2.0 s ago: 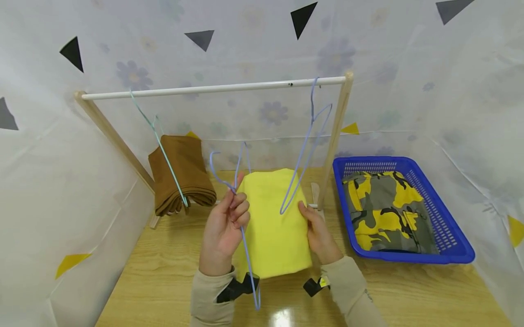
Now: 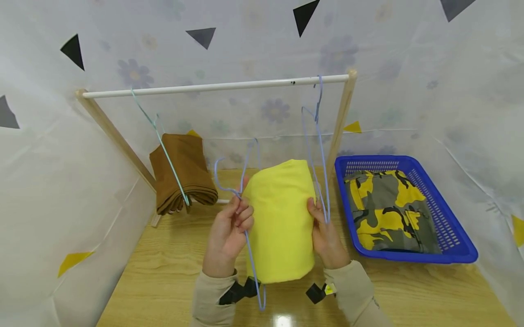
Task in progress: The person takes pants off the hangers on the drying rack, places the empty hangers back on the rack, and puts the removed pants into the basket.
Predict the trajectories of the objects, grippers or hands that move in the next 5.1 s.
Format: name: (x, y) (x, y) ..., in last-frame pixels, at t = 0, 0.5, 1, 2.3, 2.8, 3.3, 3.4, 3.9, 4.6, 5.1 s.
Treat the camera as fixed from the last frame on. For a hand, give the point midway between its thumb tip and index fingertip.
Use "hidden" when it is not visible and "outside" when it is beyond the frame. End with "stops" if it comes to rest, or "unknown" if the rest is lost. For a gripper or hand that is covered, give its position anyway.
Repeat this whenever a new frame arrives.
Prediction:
yellow folded pants: (280, 222) (280, 223) (282, 219) (287, 209) (297, 208) (300, 208) (301, 208) (307, 206) (322, 203) (336, 195)
light blue wire hanger: (246, 225) (248, 229) (250, 232) (245, 236) (246, 236) stops
left hand: (245, 187) (248, 189) (250, 192) (243, 197) (244, 197) (243, 197) (244, 197) stops
right hand: (310, 200) (303, 200) (312, 193) (323, 180) (328, 176) (332, 176) (334, 176) (346, 174) (370, 174) (392, 171)

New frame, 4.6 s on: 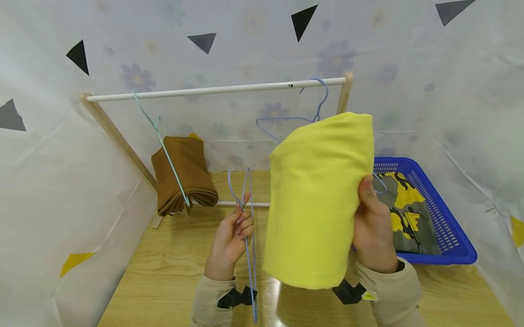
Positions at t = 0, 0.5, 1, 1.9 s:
yellow folded pants: (318, 203) (333, 195) (348, 187) (403, 170)
right hand: (366, 174) (386, 171) (409, 161) (489, 146)

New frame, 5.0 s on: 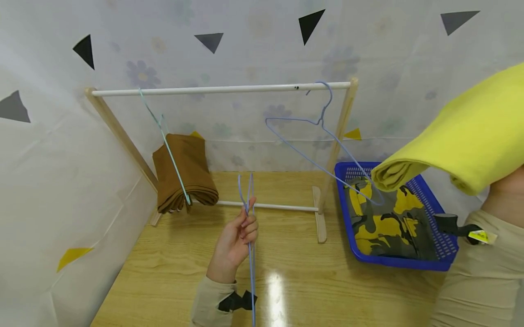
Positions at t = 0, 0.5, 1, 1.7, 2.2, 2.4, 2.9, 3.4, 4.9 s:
yellow folded pants: hidden (462, 141) (451, 147) (417, 160) (399, 166) (392, 169) (380, 175) (373, 178) (376, 179)

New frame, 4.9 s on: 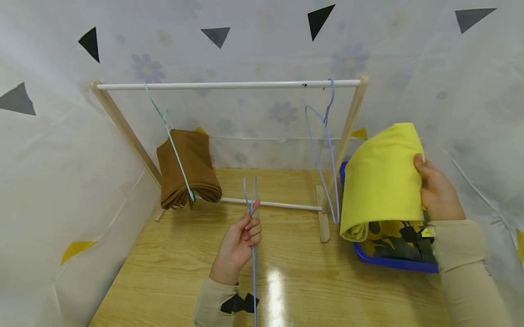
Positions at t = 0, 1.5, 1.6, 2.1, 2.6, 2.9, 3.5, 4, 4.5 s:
yellow folded pants: (382, 180) (397, 184) (398, 185) (405, 192) (411, 200) (409, 205) (406, 208) (405, 210) (402, 212)
right hand: (416, 157) (429, 168) (430, 170) (436, 176) (444, 186) (446, 194) (446, 192) (439, 193) (437, 200)

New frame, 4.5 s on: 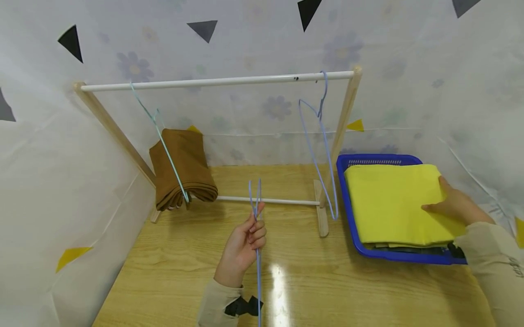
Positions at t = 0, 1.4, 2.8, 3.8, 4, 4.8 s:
light blue wire hanger: (258, 248) (260, 251) (259, 244) (270, 232) (274, 228) (280, 208)
left hand: (260, 208) (262, 211) (260, 204) (273, 190) (276, 187) (281, 168)
right hand: (435, 191) (432, 195) (428, 197) (389, 178) (381, 171) (364, 129)

